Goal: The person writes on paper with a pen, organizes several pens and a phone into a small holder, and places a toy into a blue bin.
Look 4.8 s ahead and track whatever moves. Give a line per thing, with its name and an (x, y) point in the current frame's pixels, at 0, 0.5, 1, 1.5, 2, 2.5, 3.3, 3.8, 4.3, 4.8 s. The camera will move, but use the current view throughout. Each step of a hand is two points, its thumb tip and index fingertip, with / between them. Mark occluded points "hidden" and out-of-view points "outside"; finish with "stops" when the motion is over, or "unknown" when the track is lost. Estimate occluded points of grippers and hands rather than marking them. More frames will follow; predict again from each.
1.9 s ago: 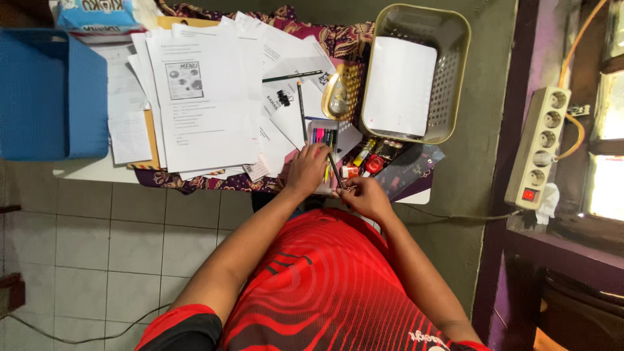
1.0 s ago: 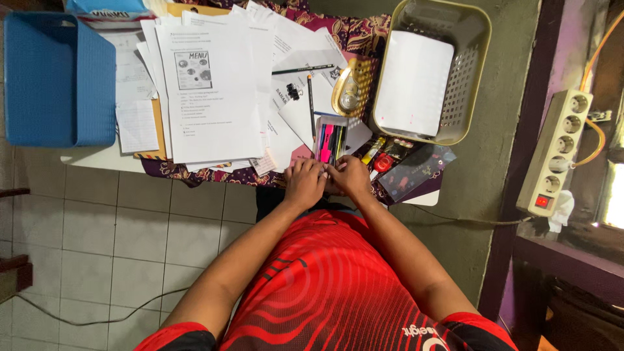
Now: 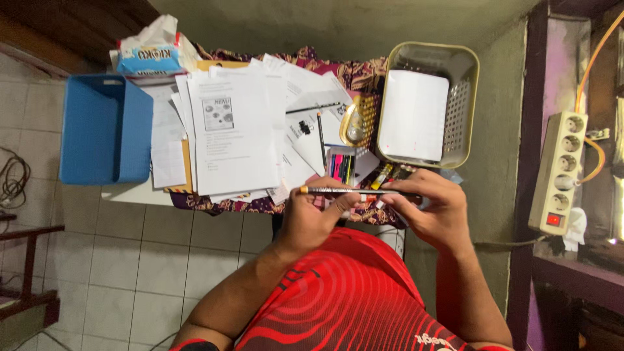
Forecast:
black pencil with orange end: (359, 191) (362, 198) (360, 202) (336, 175) (332, 177) (327, 178) (348, 182) hidden hidden hidden
black pencil with orange end: (321, 139) (321, 139) (321, 139) (321, 139) (321, 139) (321, 139) (321, 139) (321, 139) (321, 139) (318, 119)
clear pencil case with pens: (339, 172) (339, 172) (339, 172) (339, 172) (339, 172) (339, 172) (340, 177) (339, 173) (337, 168) (334, 158)
left hand: (355, 196)/(354, 197) (363, 205)/(365, 201) (359, 207)/(361, 206) (344, 179)/(336, 183) (347, 188)/(332, 193) (344, 187)/(333, 192) (334, 214)/(330, 197) (335, 212)/(333, 203) (325, 176)/(324, 175) (325, 148)/(317, 148)
right hand: (386, 197)/(390, 185) (395, 206)/(400, 191) (392, 208)/(398, 195) (337, 233)/(334, 216) (341, 229)/(341, 220) (342, 230)/(338, 222) (353, 201)/(355, 204) (347, 189)/(357, 194) (337, 183)/(344, 186) (339, 180)/(345, 184)

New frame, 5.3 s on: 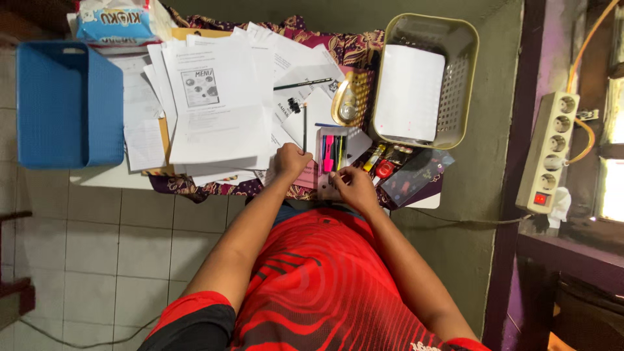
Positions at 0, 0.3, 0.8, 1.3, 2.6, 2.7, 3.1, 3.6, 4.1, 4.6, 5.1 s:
black pencil with orange end: (304, 133) (313, 141) (331, 156) (344, 168) (319, 194) (311, 203) (328, 205) (388, 197) (381, 173) (315, 161) (288, 165)
clear pencil case with pens: (331, 161) (333, 164) (348, 176) stops
left hand: (309, 155)/(304, 161) (314, 160)/(310, 164) (331, 184)/(331, 190) (333, 165)/(334, 163) (323, 172)/(313, 156) (319, 173)/(309, 158) (318, 175)/(326, 175) (356, 185)/(362, 177) (308, 174)/(301, 151) (290, 177)/(270, 156) (286, 184)/(266, 159)
right hand: (331, 175)/(337, 179) (326, 172)/(331, 176) (332, 175)/(330, 181) (351, 184)/(350, 188) (324, 210)/(323, 211) (318, 213)/(317, 215) (338, 181)/(345, 199) (379, 179)/(376, 192) (343, 168)/(344, 167) (295, 159)/(297, 158) (279, 157)/(283, 156)

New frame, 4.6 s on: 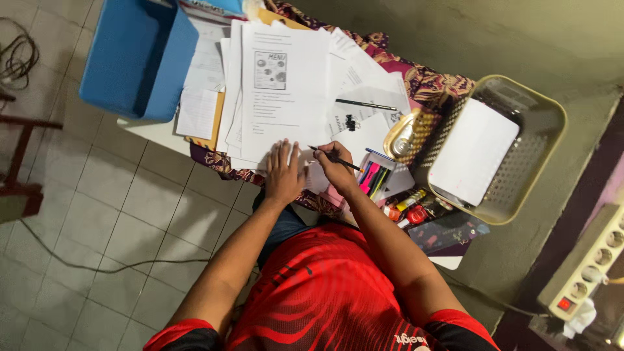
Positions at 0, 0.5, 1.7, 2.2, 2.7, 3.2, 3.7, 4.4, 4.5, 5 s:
black pencil with orange end: (336, 159) (318, 153) (325, 154) (326, 154) (328, 154) (326, 152) (325, 153) (326, 152) (338, 150) (328, 153)
left hand: (305, 167)/(295, 141) (298, 173)/(290, 142) (299, 178)/(286, 143) stops
right hand: (317, 152)/(319, 151) (302, 144)/(306, 145) (307, 146)/(311, 148) (307, 147)/(314, 150) (313, 145)/(313, 147) (309, 145)/(313, 147) (306, 145)/(311, 147) (310, 144)/(314, 147) (321, 140)/(322, 141) (311, 146)/(315, 147)

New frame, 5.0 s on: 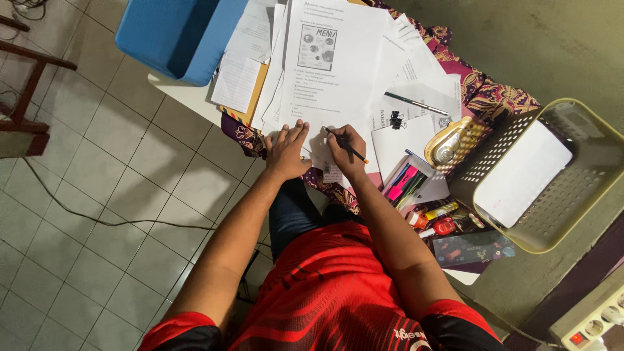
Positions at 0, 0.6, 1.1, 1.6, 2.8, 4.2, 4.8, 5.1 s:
black pencil with orange end: (346, 145) (342, 147) (342, 146) (344, 146) (380, 166) (392, 218) (404, 217) (403, 213)
clear pencil case with pens: (405, 184) (405, 184) (405, 184) (405, 184) (405, 184) (398, 208) (400, 204) (401, 201)
left hand: (309, 164)/(306, 123) (308, 166)/(305, 124) (308, 167)/(304, 125) (307, 167)/(305, 126) (307, 158)/(306, 130) (387, 211)/(378, 207) (383, 227)/(385, 218) (382, 227)/(383, 218)
right hand: (331, 134)/(334, 136) (327, 135)/(332, 137) (328, 135)/(332, 137) (329, 136)/(334, 138) (369, 148)/(371, 148) (390, 248)/(391, 247) (395, 232)/(396, 237) (390, 227)/(392, 238)

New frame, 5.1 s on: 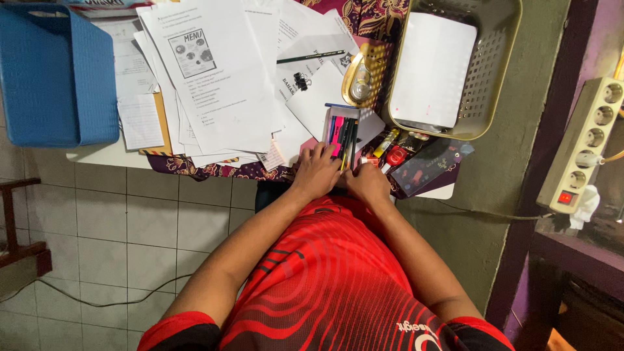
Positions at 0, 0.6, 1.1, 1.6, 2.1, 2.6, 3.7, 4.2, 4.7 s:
left hand: (338, 174)/(336, 166) (339, 187)/(338, 170) (338, 176)/(339, 151) (341, 172)/(340, 143) (341, 174)/(341, 142) (342, 174)/(339, 142) (308, 182)/(306, 172) (292, 169)/(292, 164) (317, 161)/(318, 150)
right hand: (346, 170)/(357, 178) (343, 164)/(356, 170) (345, 164)/(350, 142) (346, 161)/(350, 138) (345, 162)/(348, 138) (347, 162)/(348, 139) (307, 167)/(306, 151) (297, 170)/(296, 159) (320, 172)/(321, 158)

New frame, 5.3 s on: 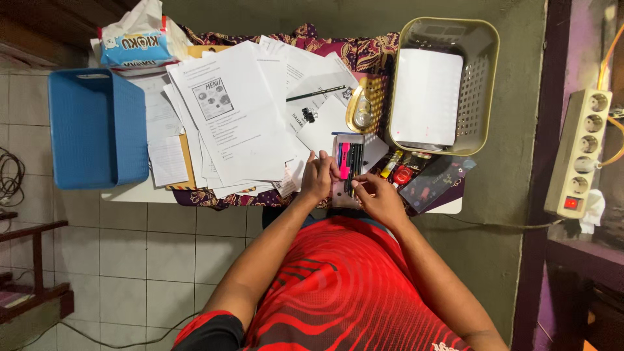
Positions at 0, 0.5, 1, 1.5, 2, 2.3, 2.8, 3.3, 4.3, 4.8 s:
dark green pencil: (316, 93) (316, 93) (316, 93) (335, 86) (331, 148) (321, 150) (301, 126) (274, 158) (282, 172) (279, 161)
left hand: (325, 153)/(335, 177) (332, 140)/(328, 155) (328, 98)/(326, 91) (323, 93)/(331, 87) (333, 157)/(329, 149) (315, 167)/(319, 154) (248, 154)/(237, 142) (231, 148)/(239, 134) (249, 157)/(259, 157) (244, 148)/(254, 147)
right hand: (354, 184)/(355, 182) (356, 171)/(353, 172) (359, 169)/(356, 166) (362, 151)/(358, 152) (335, 168)/(339, 159) (325, 152)/(317, 138) (345, 121)/(323, 128) (305, 162)/(293, 160) (304, 177)/(294, 192) (303, 167)/(294, 182)

